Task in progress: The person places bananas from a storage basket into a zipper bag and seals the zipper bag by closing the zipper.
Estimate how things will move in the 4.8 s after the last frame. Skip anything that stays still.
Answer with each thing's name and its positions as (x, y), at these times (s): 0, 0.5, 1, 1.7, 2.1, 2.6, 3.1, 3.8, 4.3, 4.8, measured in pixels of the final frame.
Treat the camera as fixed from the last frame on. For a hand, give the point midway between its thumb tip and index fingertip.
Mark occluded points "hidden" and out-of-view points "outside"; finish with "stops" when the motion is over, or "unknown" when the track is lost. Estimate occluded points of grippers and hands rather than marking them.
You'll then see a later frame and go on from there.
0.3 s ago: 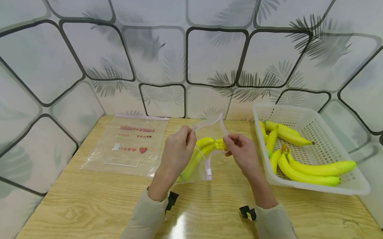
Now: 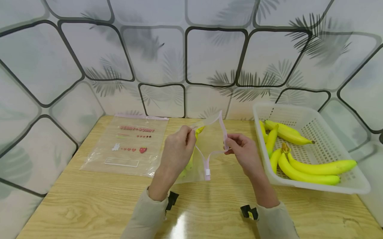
large banana bunch with brown stem: (311, 171) (311, 171) (311, 171) (311, 171) (311, 171) (316, 172) (314, 171) (290, 155) (279, 147) (282, 149)
right hand: (225, 138) (226, 139) (228, 140) (254, 134) (281, 149) (286, 161) (285, 166) (285, 140) (284, 133) (281, 133)

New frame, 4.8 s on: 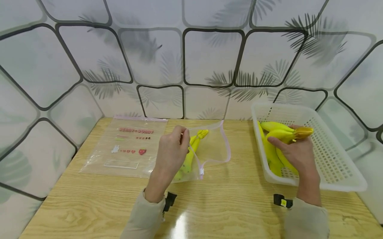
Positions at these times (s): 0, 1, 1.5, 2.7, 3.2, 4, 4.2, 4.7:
large banana bunch with brown stem: (280, 148) (301, 125) (255, 128) (230, 133) (227, 136) (215, 142) (212, 142) (207, 145)
right hand: (280, 132) (325, 119) (267, 120) (235, 130) (230, 133) (227, 133) (228, 132) (225, 133)

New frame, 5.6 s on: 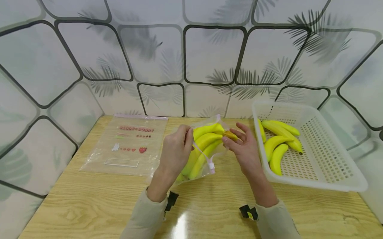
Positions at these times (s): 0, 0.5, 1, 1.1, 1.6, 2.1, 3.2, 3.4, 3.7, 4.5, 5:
clear zipper bag with pink slider: (199, 154) (200, 154) (201, 153) (201, 153) (201, 153) (200, 154) (190, 135) (190, 137) (191, 139) (194, 142) (195, 142)
large banana bunch with brown stem: (202, 147) (201, 148) (200, 149) (200, 149) (198, 151) (197, 152) (190, 140) (190, 139) (193, 142) stops
left hand: (192, 132) (195, 133) (196, 134) (196, 134) (196, 134) (194, 133) (169, 100) (170, 100) (173, 107) stops
right hand: (229, 130) (228, 133) (229, 132) (228, 132) (226, 138) (227, 136) (212, 95) (211, 92) (211, 96) (210, 158) (193, 161)

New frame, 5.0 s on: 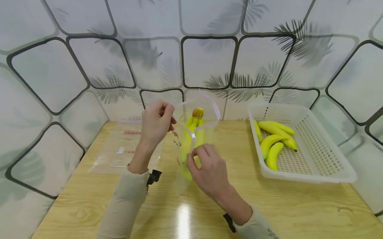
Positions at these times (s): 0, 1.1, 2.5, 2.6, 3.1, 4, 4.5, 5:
clear zipper bag with pink slider: (193, 139) (193, 142) (194, 140) (194, 138) (199, 135) (198, 129) (197, 132) (196, 136)
small banana bunch: hidden hidden hidden hidden hidden (196, 153) (194, 159) (195, 164)
left hand: (173, 109) (190, 126) (189, 116) (190, 115) (186, 114) (168, 119) (164, 128) (163, 126)
right hand: (192, 156) (190, 155) (196, 158) (198, 157) (211, 147) (229, 132) stops

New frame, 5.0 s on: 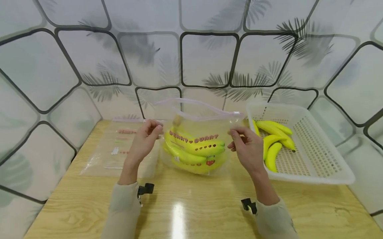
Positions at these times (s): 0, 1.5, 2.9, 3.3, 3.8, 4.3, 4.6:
clear zipper bag with pink slider: (196, 137) (197, 135) (198, 137) (200, 144) (198, 144) (197, 144) (193, 145)
left hand: (161, 126) (169, 132) (166, 121) (162, 120) (161, 119) (168, 116) (211, 131)
right hand: (230, 131) (230, 131) (241, 124) (247, 122) (243, 123) (239, 125) (234, 130)

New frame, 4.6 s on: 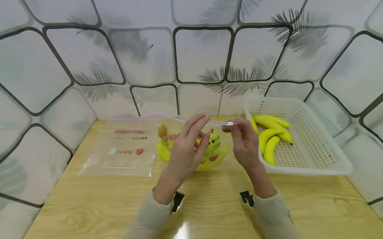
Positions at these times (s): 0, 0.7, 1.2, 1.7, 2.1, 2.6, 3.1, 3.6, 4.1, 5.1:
clear zipper bag with pink slider: (190, 142) (189, 142) (190, 144) (190, 143) (191, 145) (197, 147) (199, 150) (205, 150) (209, 150) (212, 150)
large banana bunch with brown stem: (184, 149) (180, 149) (178, 149) (177, 150) (178, 152) (189, 155) (197, 159) (205, 160) (209, 158) (207, 157)
left hand: (208, 126) (224, 132) (217, 130) (215, 130) (216, 132) (216, 133) (213, 134) (209, 134) (210, 134) (201, 135)
right hand: (230, 125) (226, 133) (229, 130) (227, 130) (224, 132) (221, 134) (218, 136) (216, 136) (217, 136) (214, 139)

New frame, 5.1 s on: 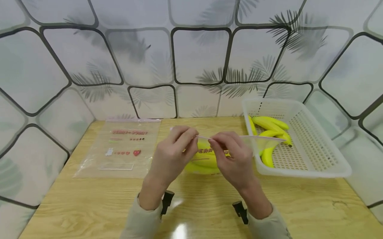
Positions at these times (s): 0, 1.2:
left hand: (197, 136) (168, 122)
right hand: (210, 140) (249, 126)

